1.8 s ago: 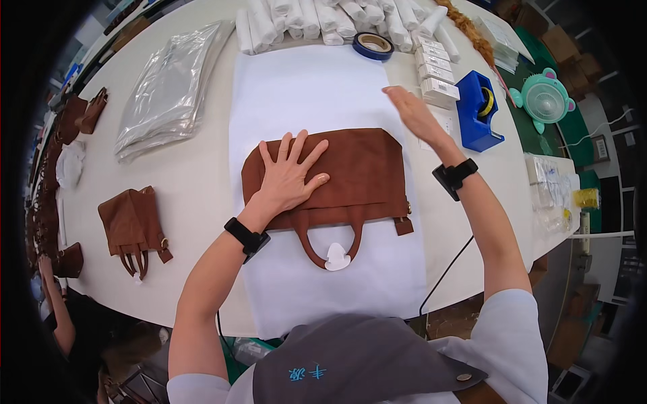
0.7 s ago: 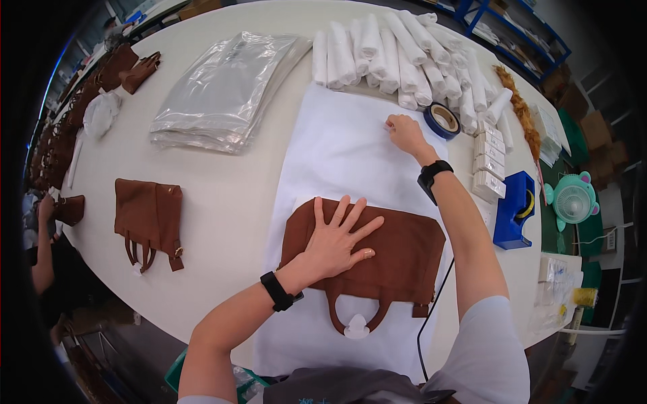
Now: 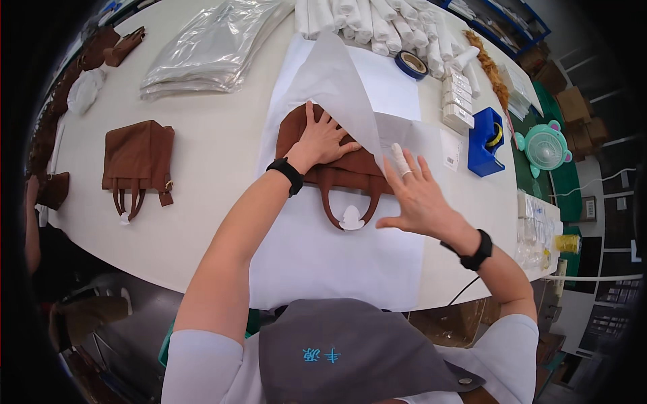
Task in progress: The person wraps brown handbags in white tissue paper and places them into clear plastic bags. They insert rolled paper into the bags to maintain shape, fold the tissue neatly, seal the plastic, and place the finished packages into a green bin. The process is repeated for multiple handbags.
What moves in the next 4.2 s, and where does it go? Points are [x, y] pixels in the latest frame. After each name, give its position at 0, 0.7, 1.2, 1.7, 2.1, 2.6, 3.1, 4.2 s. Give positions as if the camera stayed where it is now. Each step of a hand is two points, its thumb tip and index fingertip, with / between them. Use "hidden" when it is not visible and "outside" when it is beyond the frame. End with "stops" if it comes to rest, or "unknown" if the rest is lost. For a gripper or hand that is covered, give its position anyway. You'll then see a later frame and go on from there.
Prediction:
white tissue paper sheet: [376, 139] [351, 151] [345, 159] [343, 159] [349, 173] [356, 206] [357, 203] [345, 176]
left hand: [358, 146]/[356, 118] [303, 121]/[299, 102] [254, 96]/[247, 68] [357, 198]/[372, 170] [345, 205]/[359, 183] unknown
right hand: [387, 208]/[384, 156] [390, 202]/[380, 172] [388, 201]/[376, 172] [392, 204]/[386, 175] [404, 251]/[410, 226] [399, 276]/[398, 273] [391, 193]/[376, 164] [391, 169]/[394, 165]

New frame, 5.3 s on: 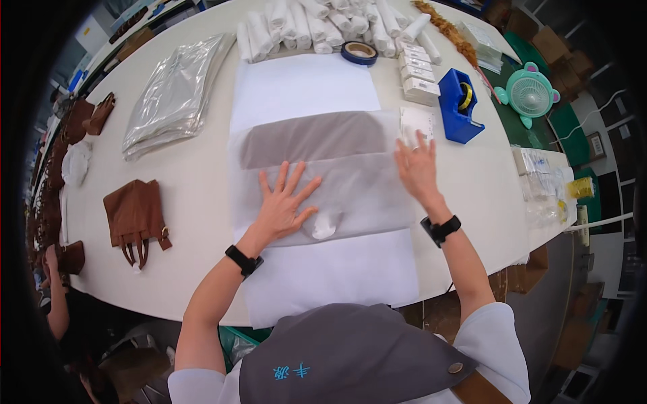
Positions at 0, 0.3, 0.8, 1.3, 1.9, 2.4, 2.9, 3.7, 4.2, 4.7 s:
piece of clear tape: hidden hidden [473, 130] [483, 126] [311, 150] [387, 103] [303, 164] [304, 138] [451, 113] [470, 136]
left hand: [314, 208]/[316, 180] [312, 211]/[315, 183] [311, 211]/[315, 182] [321, 207]/[314, 172] [319, 208]/[306, 170] stops
right hand: [396, 154]/[396, 139] [468, 118]/[468, 120] [472, 132]/[470, 137] [478, 131]/[481, 134] [323, 158]/[316, 147] [382, 109]/[390, 105] [311, 170]/[315, 165] [315, 148]/[315, 140] [441, 107]/[459, 107] [454, 132]/[476, 130]

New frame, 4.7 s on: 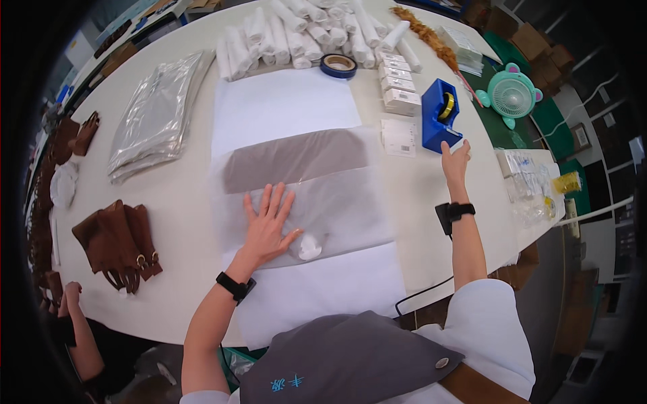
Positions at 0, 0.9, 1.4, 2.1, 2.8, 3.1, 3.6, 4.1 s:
brown handbag: [297, 179] [297, 179] [297, 179] [297, 179] [298, 178] [303, 178] [302, 220] [306, 236]
white tissue paper sheet: [302, 195] [302, 195] [302, 195] [302, 195] [304, 193] [307, 192] [306, 233] [314, 253]
piece of clear tape: hidden hidden [436, 141] [300, 168] [303, 169] [307, 166] [310, 205] hidden
right hand: [440, 143]/[462, 138] [457, 119]/[454, 122] [434, 136]/[432, 140] [307, 170]/[304, 155] [339, 231]/[335, 240] [373, 216]/[367, 225] [381, 266]/[378, 277] [391, 219]/[394, 192]

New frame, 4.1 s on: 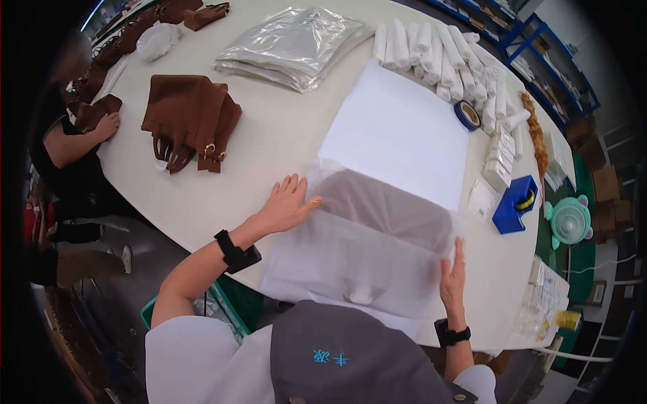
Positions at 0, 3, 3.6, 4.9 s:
clear plastic bag: [293, 44] [402, 132] [392, 160] [388, 177]
left hand: [317, 203]/[303, 181] [344, 124]/[342, 140] [320, 189]/[310, 192] [308, 215]/[307, 187]
right hand: [444, 259]/[458, 240] [465, 178]/[467, 188] [451, 213]/[451, 234] [440, 261]/[445, 275]

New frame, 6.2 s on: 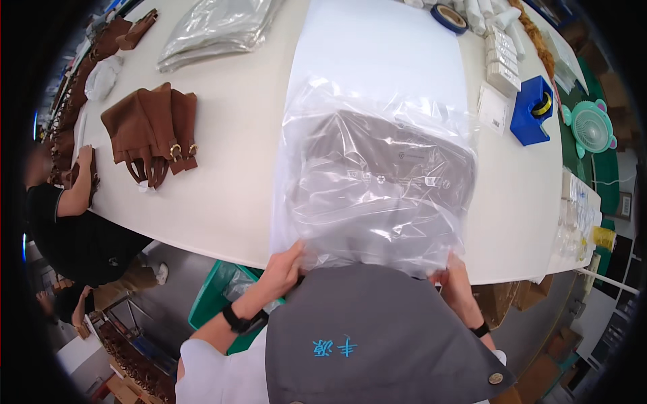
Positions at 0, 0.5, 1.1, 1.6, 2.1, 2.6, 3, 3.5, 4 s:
brown handbag: [384, 184] [386, 75] stops
white tissue paper sheet: [380, 198] [384, 90] stops
clear plastic bag: [378, 180] [382, 131] [382, 127] [391, 117] [398, 115] [400, 124] [396, 118] [392, 115] [382, 126]
white barcode label: [493, 109] [493, 109] [493, 109] [493, 109] [495, 118] [467, 96] [432, 74] stops
left hand: [296, 254]/[310, 235] [301, 213]/[297, 197] [352, 85]/[349, 53] [384, 209]/[394, 186] [394, 164]/[394, 161] [421, 165]/[425, 158] [419, 179]/[418, 178] [418, 187]/[417, 185] [378, 166]/[389, 137]
right hand: [452, 245]/[435, 252] [471, 201]/[466, 198] [462, 166]/[467, 135] [483, 140]/[487, 127] [483, 140]/[484, 136] [412, 194]/[413, 171] [405, 104]/[426, 79] [423, 94]/[445, 83] [424, 214]/[437, 188]

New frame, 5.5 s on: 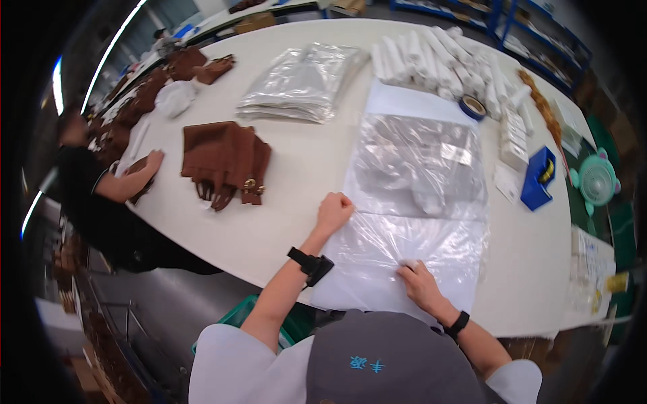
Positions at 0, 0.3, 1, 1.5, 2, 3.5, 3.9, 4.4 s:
brown handbag: [423, 159] [423, 159] [423, 159] [423, 159] [422, 196] [431, 196] [431, 196] [426, 194]
white tissue paper sheet: [421, 170] [421, 170] [421, 170] [421, 170] [420, 210] [429, 211] [429, 211] [425, 206]
clear plastic bag: [417, 197] [416, 194] [421, 202] [423, 192] [425, 210] [428, 211] [428, 211] [424, 206]
white barcode label: [456, 154] [456, 154] [456, 154] [456, 154] [458, 195] [462, 196] stops
clear adhesive backing strip: hidden hidden [490, 358] hidden hidden [514, 251] [483, 374] hidden
left hand: [351, 205]/[347, 205] [365, 217]/[360, 224] [329, 235]/[338, 215] [339, 224]/[358, 218] [344, 212]/[341, 229] [366, 225]/[374, 214] [376, 240]/[386, 232] [409, 262]/[432, 249]
right hand: [407, 276]/[400, 270] [409, 275]/[402, 274] [512, 331]/[509, 336] [486, 237]/[481, 229] [490, 237]/[489, 253] [503, 269]/[511, 254] [490, 367]/[487, 367] [441, 263]/[438, 263]

